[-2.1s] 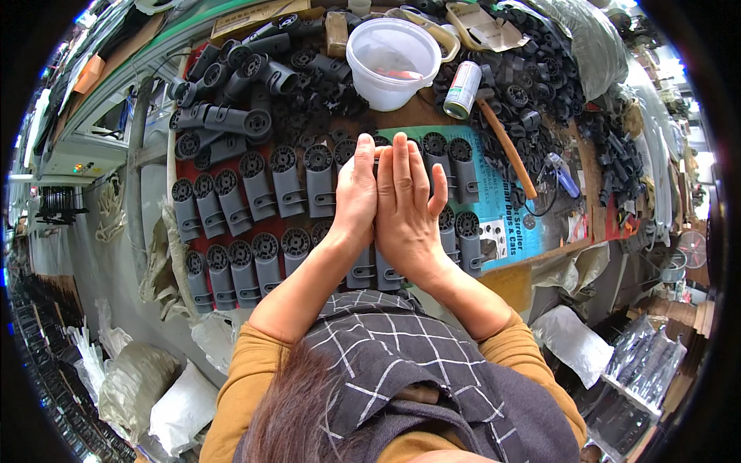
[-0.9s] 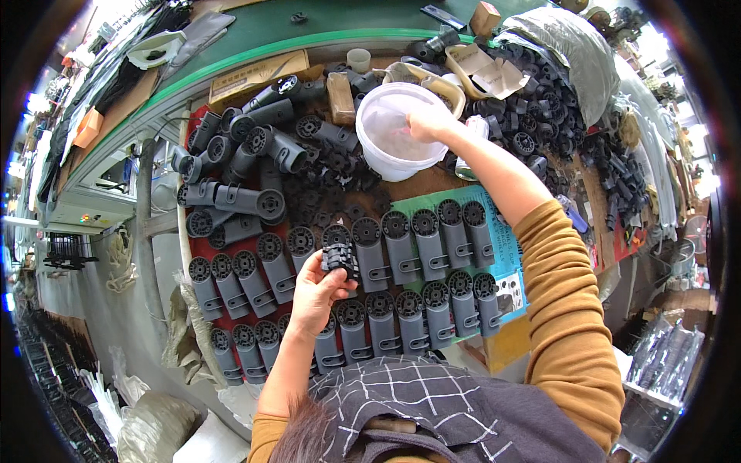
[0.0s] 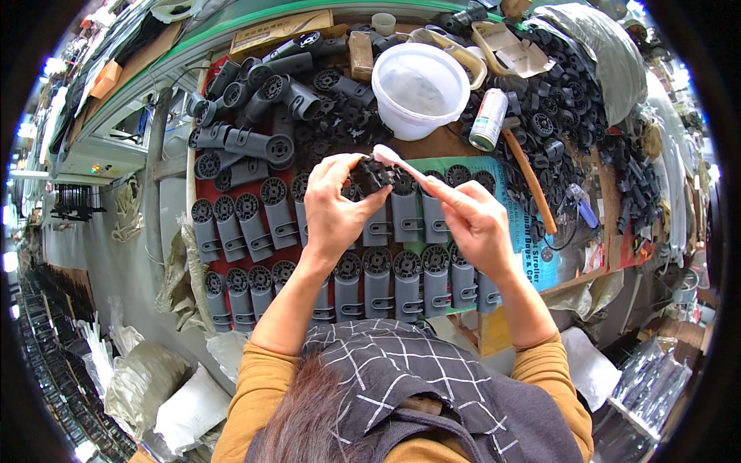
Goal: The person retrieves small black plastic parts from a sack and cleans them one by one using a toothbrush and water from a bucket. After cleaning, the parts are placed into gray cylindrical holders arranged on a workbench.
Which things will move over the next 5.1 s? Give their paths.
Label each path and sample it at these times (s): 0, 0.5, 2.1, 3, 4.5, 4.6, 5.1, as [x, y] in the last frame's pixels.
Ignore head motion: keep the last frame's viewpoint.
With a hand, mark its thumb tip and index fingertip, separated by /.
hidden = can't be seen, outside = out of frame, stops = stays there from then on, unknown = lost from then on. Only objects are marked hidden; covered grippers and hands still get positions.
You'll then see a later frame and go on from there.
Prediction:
pink toothbrush: [408, 169] [411, 176] [406, 185] [420, 169] [384, 212] [385, 217] [419, 163]
stack of black plastic gears: [373, 176] [369, 184] [346, 187] [372, 195] [356, 186] [355, 187] [316, 186]
left hand: [379, 186]/[359, 158] [374, 198]/[358, 170] [321, 193]/[339, 181] [369, 212]/[370, 182] [327, 181]/[360, 204] [326, 180]/[361, 201] [295, 188]/[316, 197]
right hand: [447, 214]/[429, 182] [437, 227]/[428, 193] [424, 232]/[422, 203] [368, 229]/[385, 200] [400, 236]/[403, 208] [403, 235]/[406, 209] [435, 187]/[437, 166]

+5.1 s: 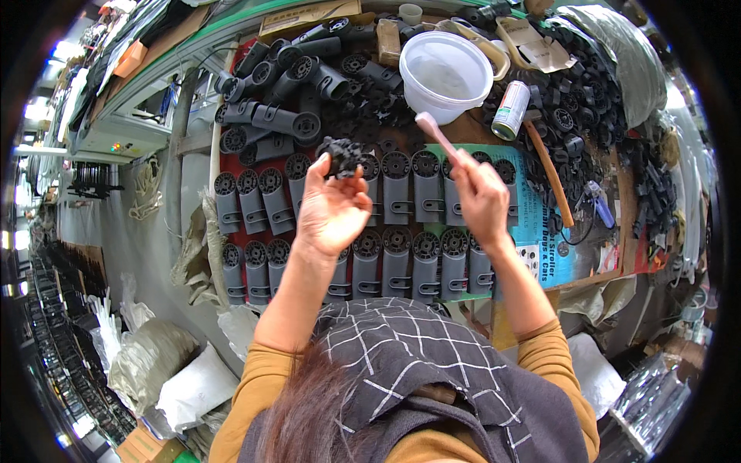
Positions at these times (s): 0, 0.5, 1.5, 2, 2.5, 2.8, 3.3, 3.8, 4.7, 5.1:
pink toothbrush: [443, 141] [418, 85] hidden hidden hidden hidden hidden hidden hidden hidden
stack of black plastic gears: [343, 157] [321, 197] [261, 217] [252, 209] [261, 205] [271, 205] [258, 209] [253, 211] [247, 211] [247, 211]
black plastic gear: hidden hidden hidden hidden hidden [286, 195] [311, 169] stops
left hand: [323, 158]/[342, 168] [315, 204]/[319, 190] [254, 224]/[256, 214] [246, 215]/[249, 204] [254, 212]/[259, 201] [262, 211]/[265, 202] [254, 213]/[255, 205] [248, 215]/[250, 206] [243, 216]/[244, 208] [242, 216]/[243, 209]
right hand: [458, 167]/[460, 147] [360, 167]/[361, 167] [346, 170]/[347, 157] [333, 176]/[333, 161] [274, 196]/[280, 196] [289, 191]/[296, 188] [314, 168]/[314, 157] [318, 177]/[313, 163] stops

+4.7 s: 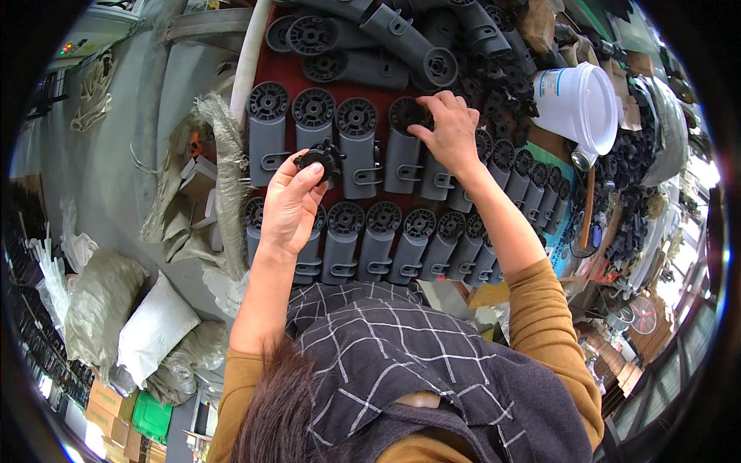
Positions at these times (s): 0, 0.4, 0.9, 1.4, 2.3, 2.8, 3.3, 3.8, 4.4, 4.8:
stack of black plastic gears: [318, 161] [319, 161] [311, 165] [316, 166] [311, 164] [305, 161] [301, 164] [301, 161] [332, 158] [293, 129]
black plastic gear: [409, 115] [408, 115] [439, 123] [444, 138] hidden hidden hidden hidden hidden hidden
black plastic gear: hidden hidden hidden hidden hidden [383, 158] [407, 120] [406, 116] [394, 115] [385, 115]
left hand: [312, 168]/[310, 154] [310, 169]/[309, 154] [305, 171]/[301, 154] [306, 170]/[305, 160] [303, 167]/[299, 149] [295, 169]/[291, 160] [294, 171]/[290, 159] [294, 168]/[290, 160] [335, 166]/[327, 146] [303, 142]/[283, 115]
right hand: [415, 127]/[419, 103] [411, 128]/[415, 105] [428, 128]/[445, 112] [432, 136]/[442, 130] [590, 30]/[597, 39] [381, 166]/[389, 150] [410, 127]/[417, 128] [410, 126]/[417, 107] [370, 127]/[370, 115] [366, 131]/[365, 120]

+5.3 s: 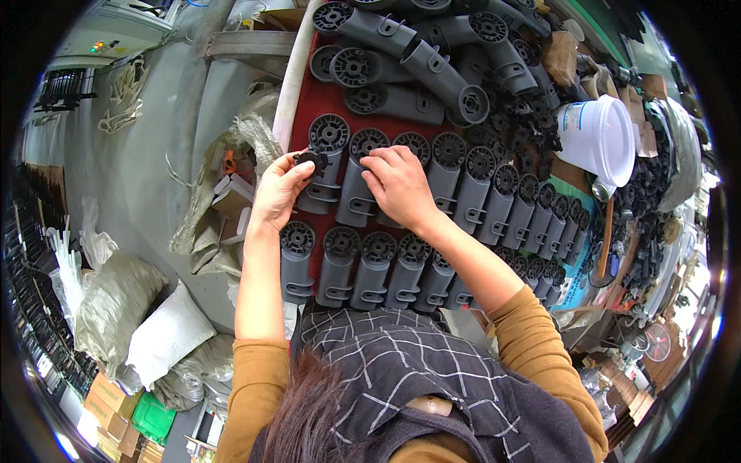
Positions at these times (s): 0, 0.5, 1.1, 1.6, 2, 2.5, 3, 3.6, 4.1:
stack of black plastic gears: [310, 162] [329, 180] [320, 182] [325, 173] [336, 169] [313, 170] [311, 165] [301, 171] [300, 174]
black plastic gear: hidden [381, 176] [410, 149] stops
black plastic gear: hidden hidden hidden hidden [354, 165] [374, 146] [372, 144] [375, 146] hidden
left hand: [309, 164]/[307, 148] [330, 185]/[329, 170] [317, 187]/[316, 173] [324, 177]/[323, 165] [334, 174]/[336, 159] [312, 174]/[311, 162] [312, 169]/[309, 157] [303, 175]/[301, 164] [297, 177]/[296, 165]
right hand: [367, 175]/[367, 160] [396, 183]/[395, 179] [414, 157]/[421, 138] [411, 163]/[415, 139] [369, 168]/[370, 167] [369, 153]/[381, 152] [375, 158]/[379, 135] [378, 159]/[385, 136] [569, 69]/[574, 72]

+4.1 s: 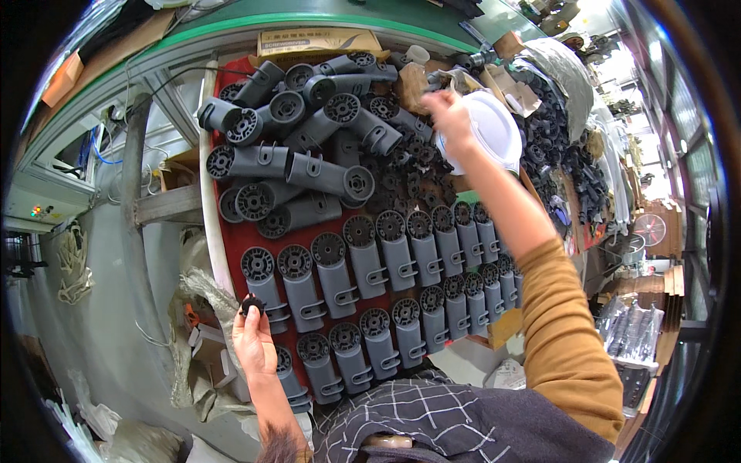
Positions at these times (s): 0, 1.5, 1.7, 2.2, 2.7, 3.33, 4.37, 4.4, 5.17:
stack of black plastic gears: hidden hidden hidden hidden hidden hidden [418, 212] [421, 213] [464, 265]
left hand: [251, 310]/[245, 300] [254, 294]/[252, 283] [256, 291]/[255, 278] [252, 295]/[251, 285] [276, 294]/[273, 284] [393, 181]/[399, 157] [404, 194]/[409, 193] [403, 199]/[410, 198] [370, 197]/[358, 184]
right hand: [422, 98]/[429, 96] [301, 268]/[295, 248] [301, 269]/[295, 249] [344, 194]/[346, 187] [449, 89]/[446, 89] [422, 178]/[416, 167] [424, 216]/[428, 197] [427, 219]/[433, 198] [469, 268]/[470, 253]

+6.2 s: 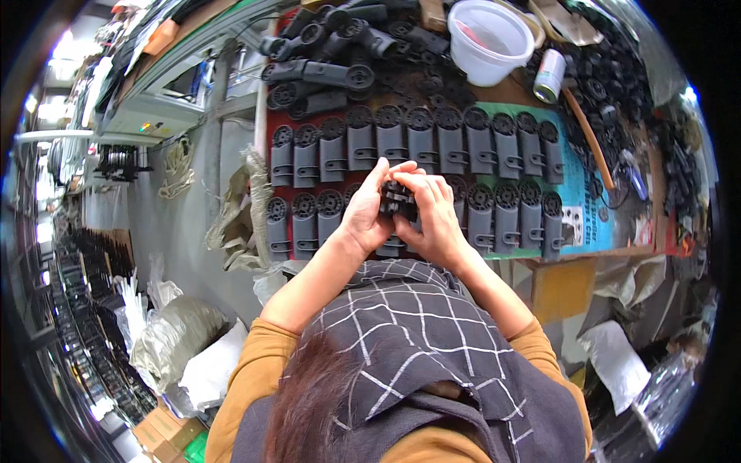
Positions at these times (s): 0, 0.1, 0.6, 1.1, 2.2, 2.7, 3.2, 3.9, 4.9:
pink toothbrush: [469, 35] [469, 35] [469, 35] [469, 35] [469, 35] [469, 35] [477, 46] [485, 59] [423, 113]
stack of black plastic gears: [397, 199] [394, 204] [378, 199] [386, 199] [381, 181] [408, 149] [387, 150] [375, 136] [374, 105]
left hand: [378, 157]/[413, 165] [374, 157]/[409, 165] [363, 161]/[390, 170] [368, 161]/[394, 173] [368, 145]/[395, 159] [391, 154]/[392, 133] [383, 163]/[380, 140] [374, 147]/[369, 123] [381, 123]/[362, 89]
right hand: [400, 216]/[398, 175] [394, 221]/[391, 179] [392, 220]/[384, 163] [388, 218]/[383, 164] [394, 201]/[391, 155] [407, 172]/[407, 132] [476, 26]/[480, 40] [487, 54]/[498, 56] [463, 168]/[448, 135]

